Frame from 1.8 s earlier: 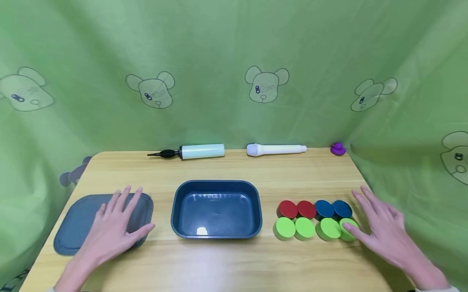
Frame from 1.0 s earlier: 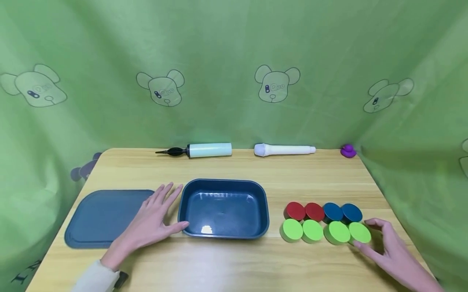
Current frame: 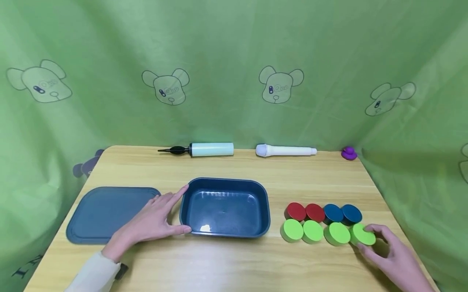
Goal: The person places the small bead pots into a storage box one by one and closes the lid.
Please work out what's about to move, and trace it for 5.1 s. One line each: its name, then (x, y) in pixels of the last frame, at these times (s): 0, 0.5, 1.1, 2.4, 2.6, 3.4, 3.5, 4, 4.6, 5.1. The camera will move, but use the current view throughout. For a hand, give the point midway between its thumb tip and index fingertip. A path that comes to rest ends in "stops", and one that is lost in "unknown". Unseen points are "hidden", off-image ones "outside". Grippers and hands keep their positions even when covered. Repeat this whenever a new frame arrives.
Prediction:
green bead pot: (362, 235) (367, 231) (327, 206) (245, 189) (230, 192) (202, 196) stops
right hand: (367, 236) (374, 230) (337, 207) (256, 190) (241, 193) (214, 196) (214, 196) (209, 199) (216, 193) (240, 187)

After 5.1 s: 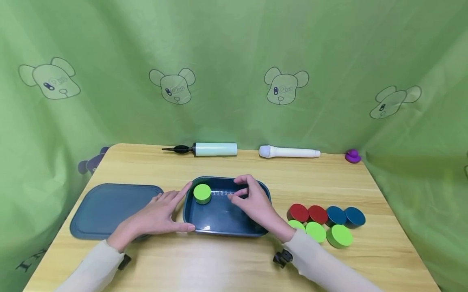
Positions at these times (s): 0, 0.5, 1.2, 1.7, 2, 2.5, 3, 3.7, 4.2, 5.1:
right hand: (243, 187) (272, 181) (319, 188) (339, 207) (350, 220) (354, 228) (347, 232) (348, 231) (353, 227) (350, 222)

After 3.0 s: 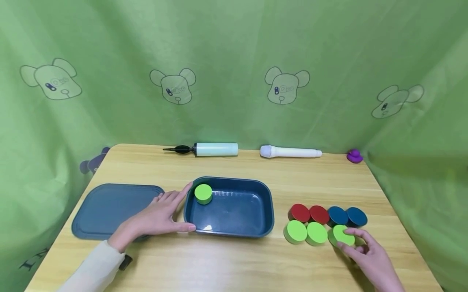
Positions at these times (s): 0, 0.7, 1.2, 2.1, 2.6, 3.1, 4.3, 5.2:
green bead pot: (341, 236) (342, 236) (346, 237) (342, 227) (326, 217) (300, 202) (231, 195) (222, 194)
right hand: (349, 232) (350, 231) (355, 228) (352, 222) (338, 213) (313, 198) (242, 197) (234, 199)

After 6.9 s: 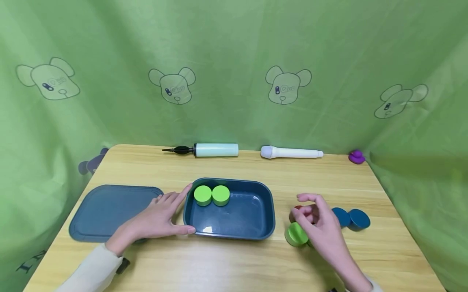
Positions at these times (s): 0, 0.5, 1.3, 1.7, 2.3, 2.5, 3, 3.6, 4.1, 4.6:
green bead pot: (318, 237) (318, 237) (319, 236) (319, 236) (324, 236) (327, 230) (317, 217) (288, 204) (264, 197) (244, 197)
right hand: (304, 203) (326, 220) (326, 237) (326, 237) (332, 234) (336, 229) (328, 218) (300, 203) (275, 200) (255, 200)

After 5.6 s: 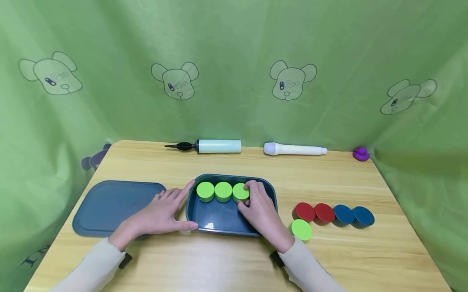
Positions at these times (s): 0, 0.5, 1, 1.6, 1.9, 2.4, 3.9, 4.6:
green bead pot: (301, 230) (301, 230) (301, 230) (303, 231) (302, 231) (298, 234) (277, 199) (262, 199)
right hand: (253, 194) (267, 195) (307, 216) (310, 233) (308, 234) (306, 235) (287, 200) (273, 201)

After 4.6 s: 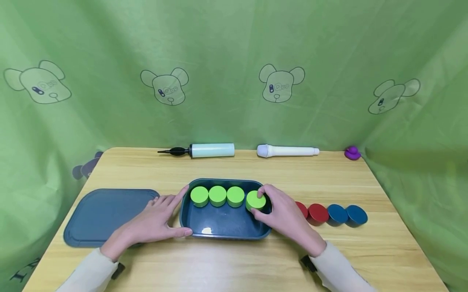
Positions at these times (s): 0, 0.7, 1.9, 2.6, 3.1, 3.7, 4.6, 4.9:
blue bead pot: (356, 216) (356, 216) (356, 216) (356, 216) (357, 215) (358, 216) (364, 209) (352, 207)
right hand: (266, 203) (265, 205) (309, 200) (361, 208) (363, 215) (362, 215) (371, 207) (360, 205)

